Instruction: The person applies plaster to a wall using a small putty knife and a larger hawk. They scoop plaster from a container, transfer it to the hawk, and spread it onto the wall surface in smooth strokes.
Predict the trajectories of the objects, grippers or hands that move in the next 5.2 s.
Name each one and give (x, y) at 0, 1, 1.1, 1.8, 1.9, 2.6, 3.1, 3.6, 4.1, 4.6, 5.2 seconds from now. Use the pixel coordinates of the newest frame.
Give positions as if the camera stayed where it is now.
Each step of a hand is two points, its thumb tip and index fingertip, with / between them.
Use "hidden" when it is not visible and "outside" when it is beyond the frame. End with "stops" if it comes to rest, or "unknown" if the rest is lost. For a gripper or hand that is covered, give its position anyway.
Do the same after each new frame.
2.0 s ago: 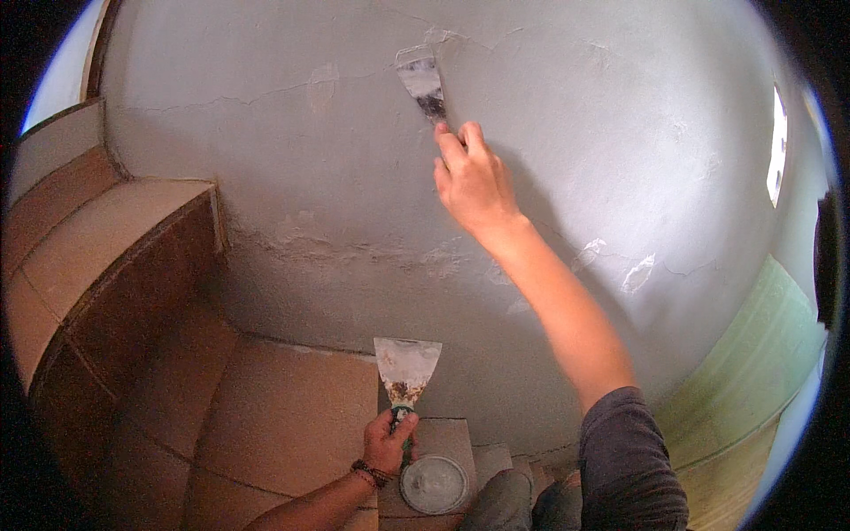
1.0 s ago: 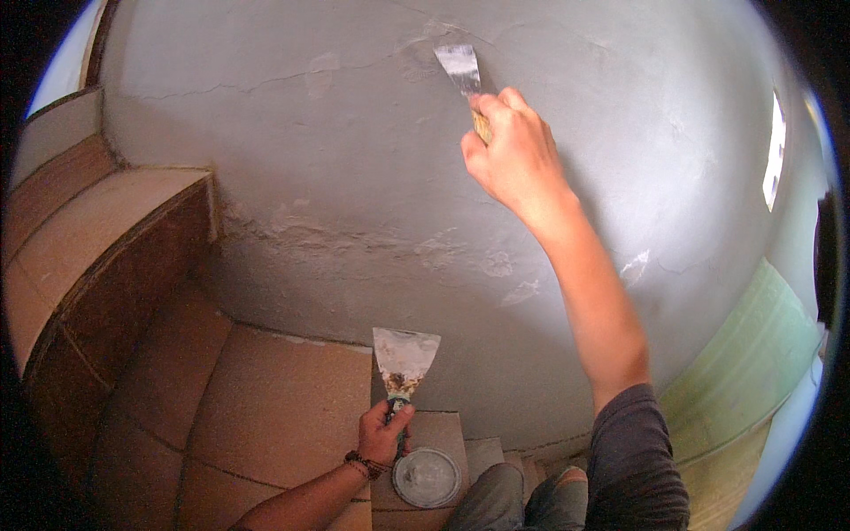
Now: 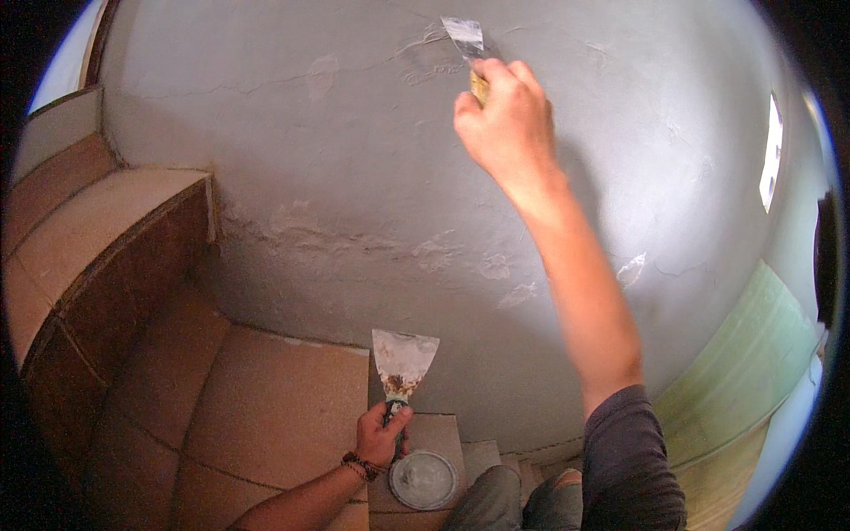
small putty knife with yellowish wooden handle: (474, 57) (458, 60) (453, 67) (468, 75) (450, 85) (407, 121) (459, 92) (441, 48) (482, 19) (465, 31) (458, 23)
right hand: (470, 100)/(481, 76) (441, 112)/(453, 93) (436, 118)/(448, 100) (455, 119)/(472, 102) (433, 128)/(450, 115) (421, 145)/(433, 131) (495, 127)/(496, 108) (490, 52)/(471, 35) (535, 23)/(507, 6) (515, 21)/(493, 12) (506, 7)/(484, 2)

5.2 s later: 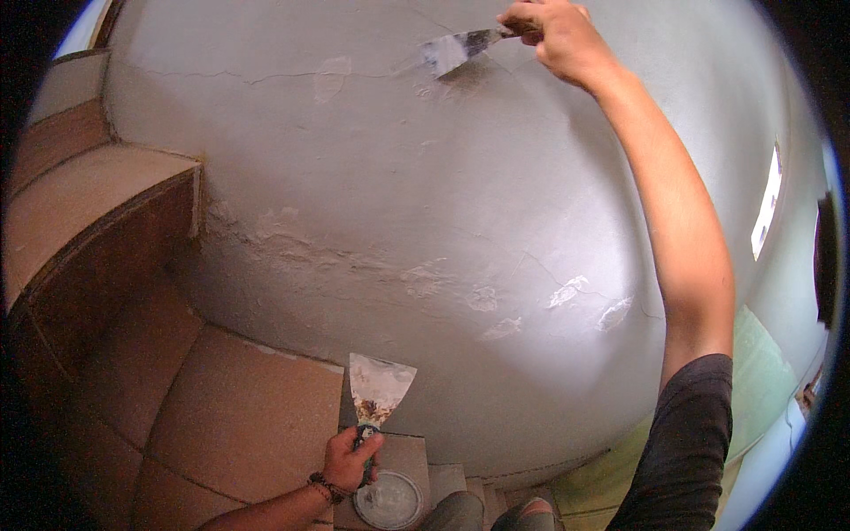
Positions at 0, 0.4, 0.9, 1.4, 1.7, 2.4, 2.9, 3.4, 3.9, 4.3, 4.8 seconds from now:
small putty knife with yellowish wooden handle: (479, 40) (478, 22) (529, 24) (535, 44) (498, 39) (521, 49) (455, 64) (436, 46) (466, 41) (475, 19) (501, 18)
right hand: (532, 30)/(510, 22) (535, 19)/(520, 8) (575, 30)/(556, 15) (577, 50)/(559, 29) (553, 43)/(542, 29) (570, 49)/(554, 32) (498, 36)/(483, 39) (466, 13)/(458, 18) (518, 13)/(499, 9) (533, 2)/outside (553, 11)/(532, 3)

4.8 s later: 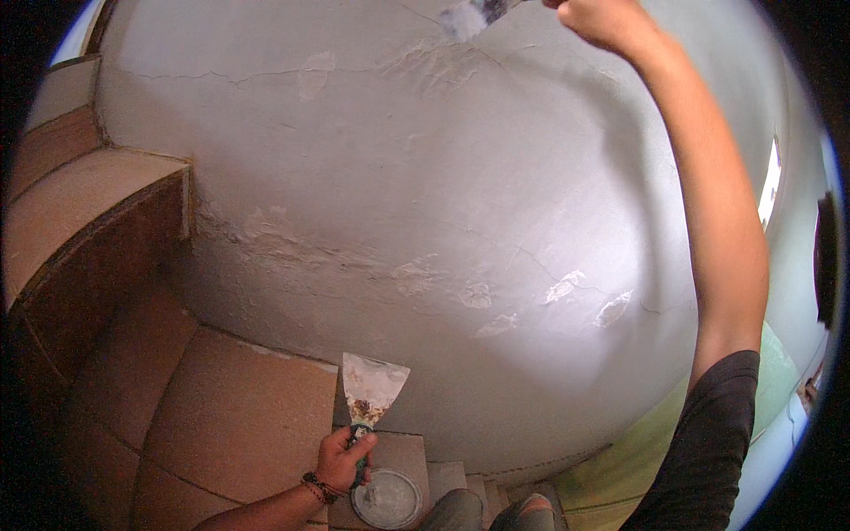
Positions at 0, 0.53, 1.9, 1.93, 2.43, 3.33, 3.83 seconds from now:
small putty knife with yellowish wooden handle: (491, 8) (499, 9) (513, 37) (516, 32) (565, 59) (450, 386) (491, 393)
wide rusty scraper with green-black handle: (364, 410) (362, 412) (365, 412) (365, 412) (366, 411) (386, 425) (377, 440)
left hand: (371, 436)/(370, 446) (371, 437)/(369, 445) (372, 437)/(370, 446) (373, 438)/(371, 447) (375, 436)/(371, 445) (375, 453)/(365, 461) (362, 466)/(351, 475)
right hand: outside outside (539, 10)/(528, 15) (545, 9)/(534, 13) (616, 86)/(608, 65) (475, 385)/(466, 371) (520, 392)/(510, 379)

